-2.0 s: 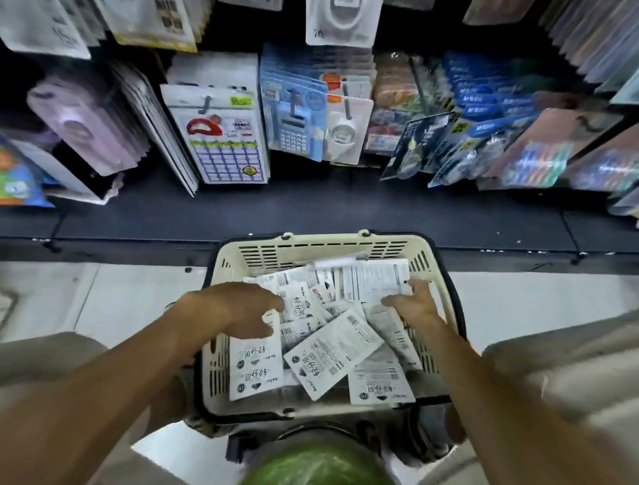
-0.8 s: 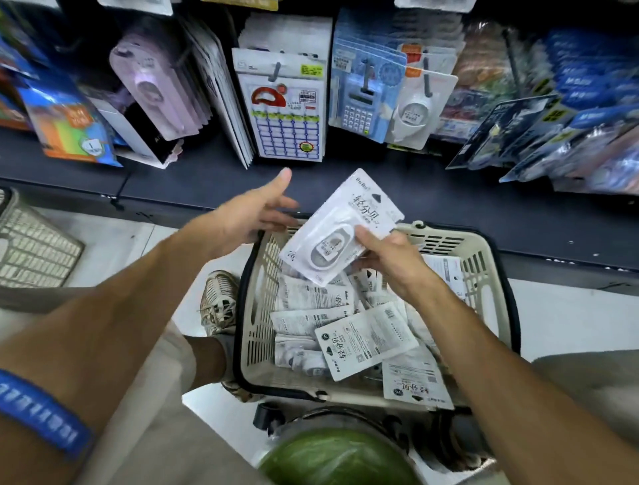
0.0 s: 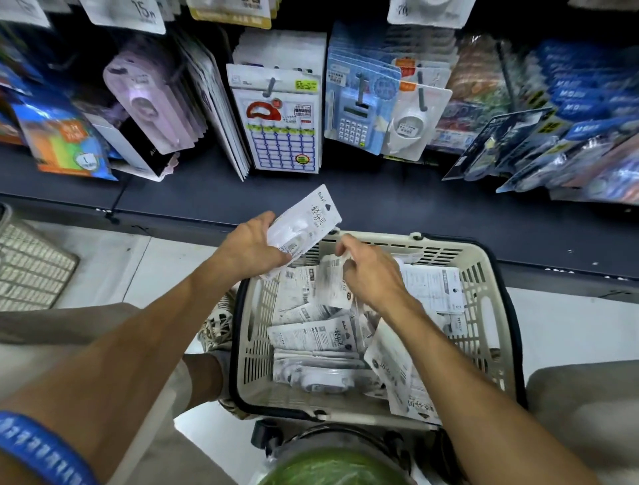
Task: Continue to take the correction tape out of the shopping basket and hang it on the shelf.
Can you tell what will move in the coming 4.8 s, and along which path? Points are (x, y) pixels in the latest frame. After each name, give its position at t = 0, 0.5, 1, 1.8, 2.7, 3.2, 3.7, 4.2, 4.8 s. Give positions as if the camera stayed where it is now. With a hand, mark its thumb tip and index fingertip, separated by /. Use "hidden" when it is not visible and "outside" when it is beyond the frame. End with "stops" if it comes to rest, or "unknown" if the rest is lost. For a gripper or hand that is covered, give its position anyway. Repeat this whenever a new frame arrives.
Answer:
white correction tape pack: hidden hidden hidden hidden (459, 165) outside outside hidden hidden
white correction tape pack: (387, 358) (387, 358) (346, 320) (333, 229) (365, 123) outside outside (476, 6) outside
white correction tape pack: hidden hidden hidden (285, 218) (305, 100) outside (305, 24) (324, 16) (391, 22)
left hand: (289, 257)/(281, 235) (316, 237)/(323, 233) (313, 251)/(303, 225) (329, 244)/(323, 225) (370, 144)/(348, 54) outside outside outside outside
right hand: (350, 262)/(337, 255) (355, 222)/(350, 224) (373, 330)/(351, 292) (360, 228)/(362, 261) (479, 167)/(445, 168) outside outside outside outside

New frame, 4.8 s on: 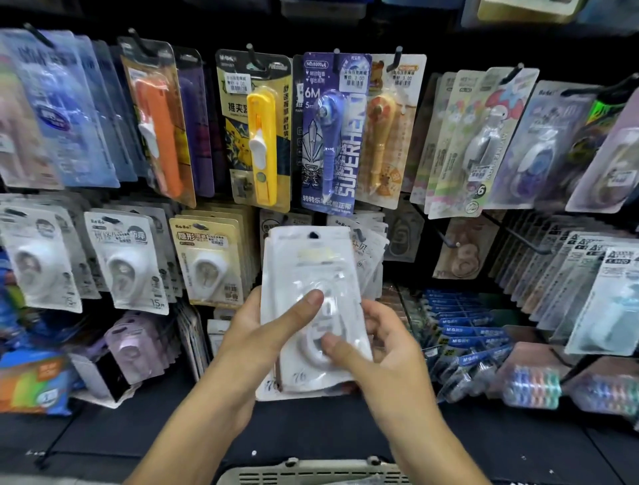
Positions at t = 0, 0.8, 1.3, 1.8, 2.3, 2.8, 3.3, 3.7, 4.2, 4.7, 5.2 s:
white correction tape pack: (319, 312) (316, 399) (316, 399) (309, 394) (302, 418) (306, 420) (301, 372) (370, 299) (360, 291) (357, 269) (358, 263)
white correction tape pack: hidden (277, 301) (270, 378) (245, 422) (240, 429) (237, 422) (242, 337) (247, 255) (271, 277) (296, 290) (365, 303)
left hand: (327, 305)/(308, 283) (284, 291)/(266, 272) (279, 396)/(263, 361) (260, 411)/(247, 390) (254, 415)/(241, 394) (252, 409)/(238, 391) (264, 339)/(252, 307) (263, 262)/(242, 235) (281, 271)/(260, 246) (315, 282)/(292, 261) (365, 287)/(362, 281)
right hand: (316, 338)/(343, 295) (351, 326)/(356, 301) (345, 448)/(343, 442) (336, 422)/(323, 409) (315, 418)/(305, 397) (313, 441)/(318, 410) (308, 395)/(319, 360) (361, 319)/(386, 271) (353, 309)/(377, 264) (347, 301)/(338, 270) (392, 306)/(386, 284)

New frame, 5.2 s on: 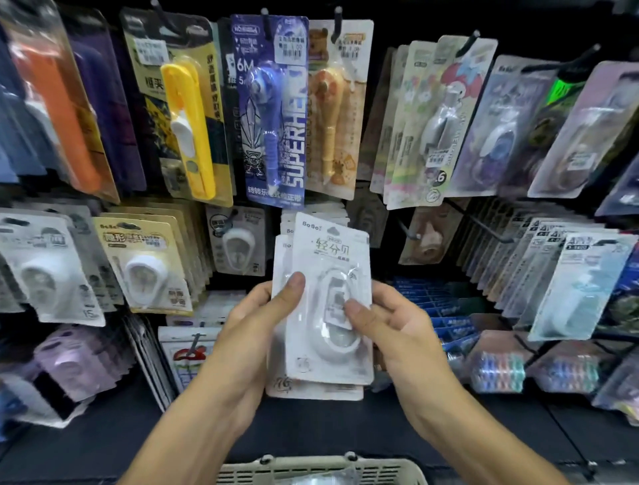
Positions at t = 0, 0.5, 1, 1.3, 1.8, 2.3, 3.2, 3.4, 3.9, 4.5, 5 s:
white correction tape pack: (329, 300) (361, 307) (332, 291) (332, 300) (359, 282) (415, 297) (376, 227) stops
white correction tape pack: (281, 325) (270, 307) (214, 289) (216, 282) (299, 281) (313, 274) stops
left hand: (312, 291)/(314, 282) (259, 286)/(261, 275) (204, 269)/(206, 254) (207, 263)/(207, 248) (320, 291)/(307, 254) (299, 323)/(284, 273) (307, 406)/(297, 366) outside outside outside outside
right hand: (344, 309)/(341, 283) (375, 312)/(383, 286) (338, 301)/(337, 279) (337, 299)/(333, 274) (380, 302)/(412, 251) (445, 315)/(447, 281) (390, 356)/(386, 324) outside outside outside outside

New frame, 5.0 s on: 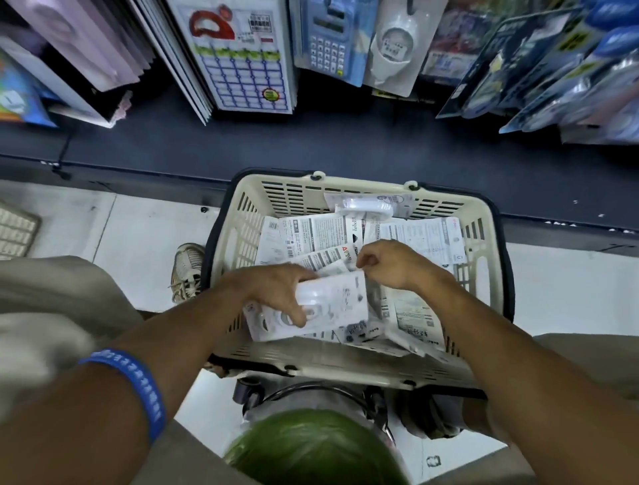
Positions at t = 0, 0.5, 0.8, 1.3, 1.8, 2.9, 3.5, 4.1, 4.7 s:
white correction tape pack: (308, 305) (344, 67) outside hidden hidden hidden hidden hidden hidden
left hand: (303, 326)/(318, 293) (367, 110)/(376, 113) outside outside unknown
right hand: (369, 271)/(359, 270) (363, 72)/(393, 23) outside unknown

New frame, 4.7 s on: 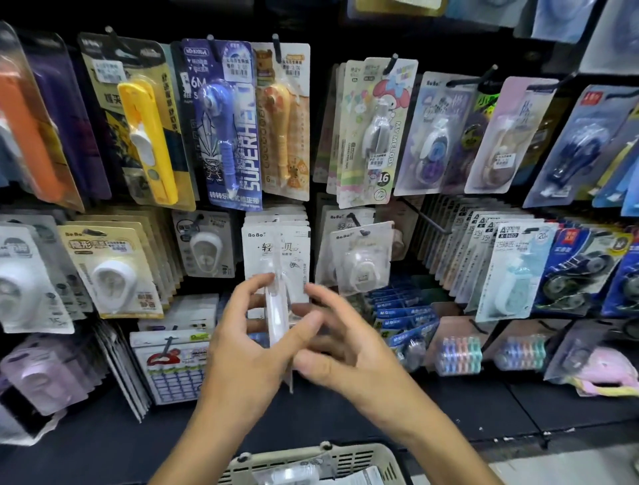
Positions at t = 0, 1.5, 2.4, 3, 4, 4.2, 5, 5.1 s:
white correction tape pack: (280, 318) (368, 257) (368, 257) (368, 257) (368, 257) hidden hidden hidden
white correction tape pack: hidden hidden hidden hidden (279, 388) (330, 305) (356, 252) (356, 252)
white correction tape pack: hidden outside outside outside (206, 436) (223, 371) (273, 331) (283, 338)
blue correction tape pack: hidden hidden hidden hidden hidden (258, 232) (280, 212) (284, 216)
pink correction tape pack: hidden hidden hidden hidden (230, 313) (251, 251) (281, 232) (285, 237)
left hand: (314, 318)/(284, 272) outside outside outside (242, 427)/(240, 384) (251, 371)/(246, 317) (303, 323)/(276, 286) (316, 326)/(290, 291)
right hand: (289, 363)/(305, 284) outside outside outside (297, 417)/(310, 357) (347, 323)/(349, 299) (356, 312)/(374, 286) (286, 374)/(307, 303)

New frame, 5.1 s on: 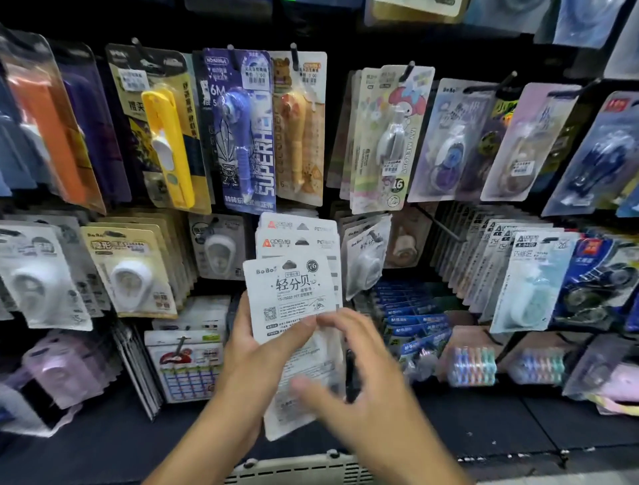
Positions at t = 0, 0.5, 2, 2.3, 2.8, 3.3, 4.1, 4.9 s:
white correction tape pack: (295, 345) (361, 344) (387, 299) (369, 270) (368, 274) stops
blue correction tape pack: (298, 222) (298, 334) (288, 308) (285, 303) (306, 302) (302, 293) (475, 288) (432, 281)
pink correction tape pack: (298, 243) (327, 324) (351, 304) (344, 294) (402, 268) (485, 299) (417, 259) hidden
left hand: (328, 333)/(302, 297) (318, 337)/(320, 312) (296, 332)/(298, 300) (294, 322)/(294, 293) (314, 312)/(308, 285) (307, 304)/(305, 282) (314, 329)/(305, 283) outside
right hand: (296, 381)/(319, 310) (336, 365)/(321, 309) (410, 279)/(418, 270) (361, 287)/(365, 260) (421, 301)/(404, 292) (511, 313)/(522, 302) (490, 314)/(488, 302) outside

